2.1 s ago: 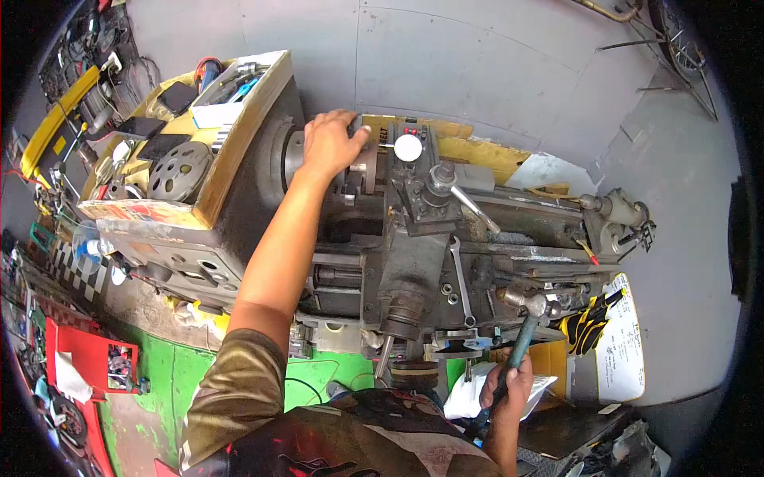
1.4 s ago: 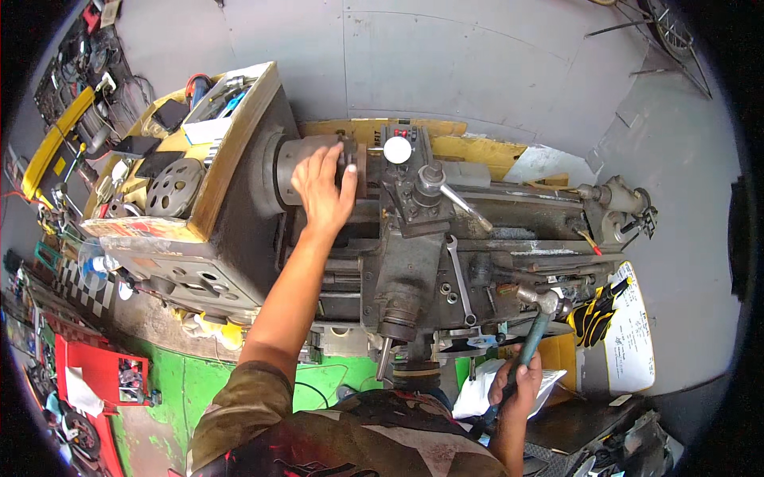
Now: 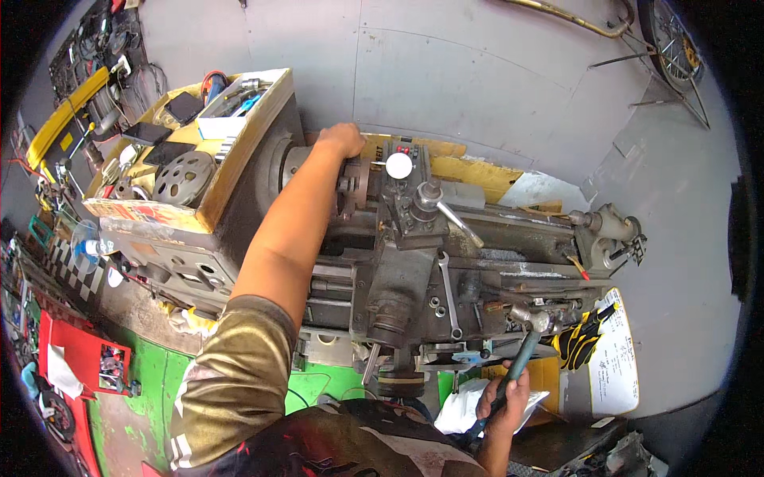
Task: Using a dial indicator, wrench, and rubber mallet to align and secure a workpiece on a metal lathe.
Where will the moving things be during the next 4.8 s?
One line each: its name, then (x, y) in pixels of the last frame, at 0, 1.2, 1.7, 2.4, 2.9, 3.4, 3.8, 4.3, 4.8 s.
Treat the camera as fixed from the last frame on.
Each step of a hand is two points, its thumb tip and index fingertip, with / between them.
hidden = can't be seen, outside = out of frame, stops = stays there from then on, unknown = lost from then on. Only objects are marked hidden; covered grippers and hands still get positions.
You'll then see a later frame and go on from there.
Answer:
ball-peen hammer with teal handle: (528, 347) (513, 346) (516, 349) (508, 344) (440, 281) (394, 220) (383, 212) (394, 212) (396, 215)
left hand: (362, 137)/(353, 136) (341, 205)/(335, 210) (319, 149)/(313, 157) (357, 140)/(349, 137) (356, 140)/(351, 132) (362, 143)/(353, 125) (367, 153)/(354, 128) unknown
right hand: (515, 381)/(508, 364) (503, 377)/(496, 360) (508, 377)/(501, 362) (498, 378)/(492, 360) (431, 319)/(426, 296) (390, 211)/(383, 212) (383, 199)/(379, 208) (399, 198)/(392, 201) (396, 205)/(389, 208)

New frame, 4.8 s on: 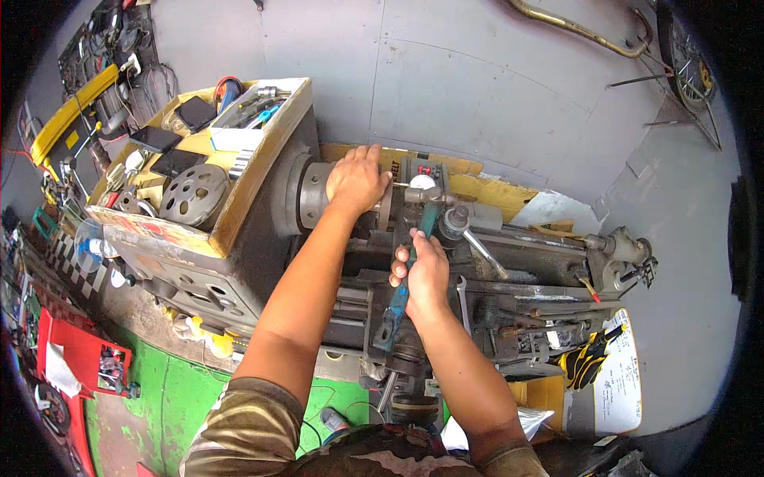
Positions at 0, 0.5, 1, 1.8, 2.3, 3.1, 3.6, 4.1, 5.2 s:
ball-peen hammer with teal handle: (419, 241) (420, 240) (424, 265) (509, 386) (531, 406) (550, 413) (557, 417) (545, 361) (539, 355)
left hand: (387, 173)/(374, 145) (386, 174)/(373, 146) (384, 173)/(374, 147) (366, 236)/(360, 232) (368, 144)/(357, 140) (358, 198)/(350, 208) (356, 140)/(339, 131) (349, 165)/(336, 156) (401, 194)/(416, 156)
right hand: (419, 231)/(411, 234) (421, 228)/(410, 227) (423, 278)/(414, 271) (500, 409)/(494, 392) (523, 427)/(518, 417) (542, 426)/(536, 422) (547, 430)/(557, 420) (540, 379)/(545, 372) (545, 271)/(540, 259)

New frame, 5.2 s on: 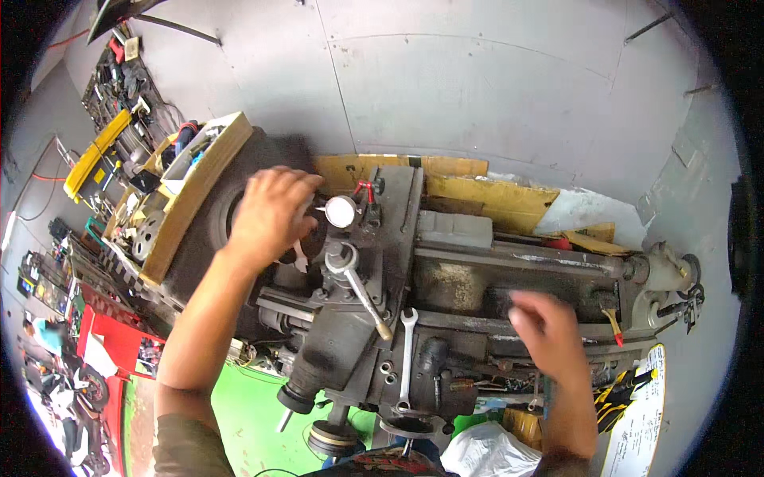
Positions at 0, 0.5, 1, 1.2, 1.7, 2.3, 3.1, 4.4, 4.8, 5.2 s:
dial indicator on red arm: (340, 212) (341, 213) (345, 214) (347, 207) (377, 141) stops
flat metal workpiece plate: hidden hidden hidden hidden hidden hidden hidden hidden outside (395, 223)
left hand: (307, 222)/(315, 179) (328, 235)/(339, 189) (334, 232)/(348, 194) (332, 225)/(349, 187) (381, 153)/(372, 131) (324, 182)/(306, 176) (258, 314)/(261, 305) (211, 354)/(226, 350) (204, 363)/(208, 351) (199, 259)/(176, 180)
right hand: (512, 320)/(514, 299) (369, 162)/(382, 188) (367, 172)/(377, 179) (370, 197)/(376, 182) (380, 197)/(390, 176) (434, 218)/(447, 198) outside unknown

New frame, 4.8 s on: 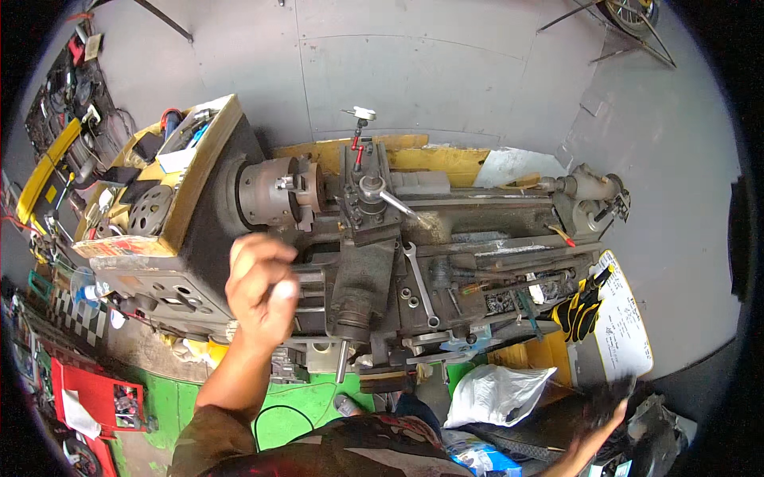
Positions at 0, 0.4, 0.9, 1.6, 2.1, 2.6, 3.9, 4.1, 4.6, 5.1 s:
flat metal workpiece plate: (606, 403) (450, 129) (340, 152) (343, 173) (341, 178) (343, 176) (337, 187) (336, 186) (330, 190) (329, 190)
small steel bolt: hidden hidden hidden (355, 173) (354, 183) (353, 185) (351, 193) (351, 192) (343, 191) (342, 190)
left hand: (300, 280)/(290, 276) (338, 145)/(325, 85) (301, 197)/(292, 125) (305, 205)/(300, 144) (326, 208)/(336, 146) (332, 212)/(340, 148) (325, 214)/(344, 162) (327, 215)/(341, 164) (323, 216)/(328, 167) (321, 215)/(324, 169)
right hand: (617, 403)/(619, 389) (473, 107)/(450, 104) (330, 133)/(341, 131) (336, 153)/(343, 156) (336, 162)/(334, 172) (344, 156)/(330, 178) (349, 193)/(342, 187) (352, 194)/(350, 188) (347, 195)/(350, 187) (346, 192)/(349, 184)

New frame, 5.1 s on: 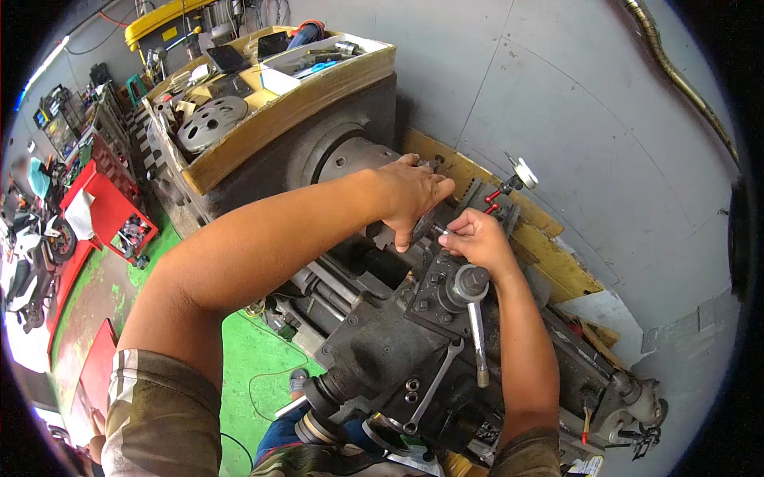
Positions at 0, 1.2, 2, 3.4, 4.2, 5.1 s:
flat metal workpiece plate: (425, 224) (431, 220) (435, 226) (430, 213) (426, 208) (433, 209)
left hand: (396, 245)/(436, 195) (405, 250)/(446, 194) (410, 253)/(461, 192) (402, 255)/(434, 212) (393, 249)/(426, 212) (402, 239)/(428, 212)
right hand: (442, 237)/(452, 229) (446, 239)/(456, 232) (446, 239)/(455, 232) (444, 242)/(448, 233) (437, 230)/(435, 241) (446, 221)/(435, 246)

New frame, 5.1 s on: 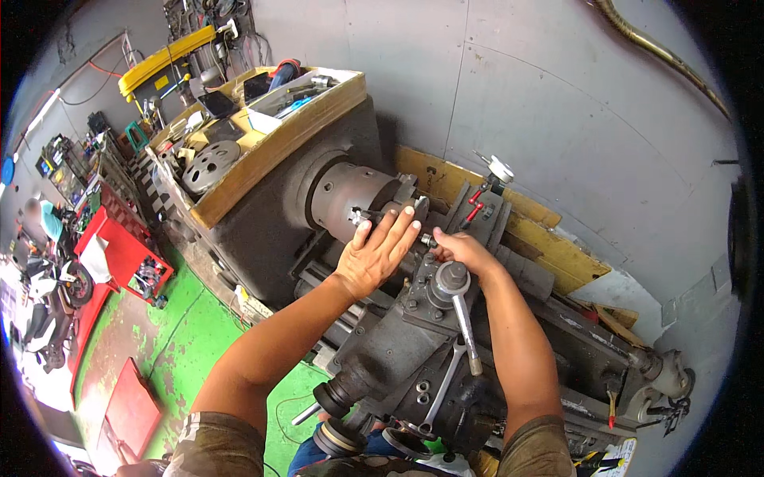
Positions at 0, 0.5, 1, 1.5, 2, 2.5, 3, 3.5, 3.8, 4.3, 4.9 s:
right hand: (432, 228)/(428, 254) (431, 227)/(430, 256) (431, 227)/(431, 254) (426, 228)/(428, 254) (426, 225)/(424, 254) (422, 234)/(426, 256) (427, 231)/(428, 225) (429, 229)/(429, 225) (426, 233)/(430, 225) stops

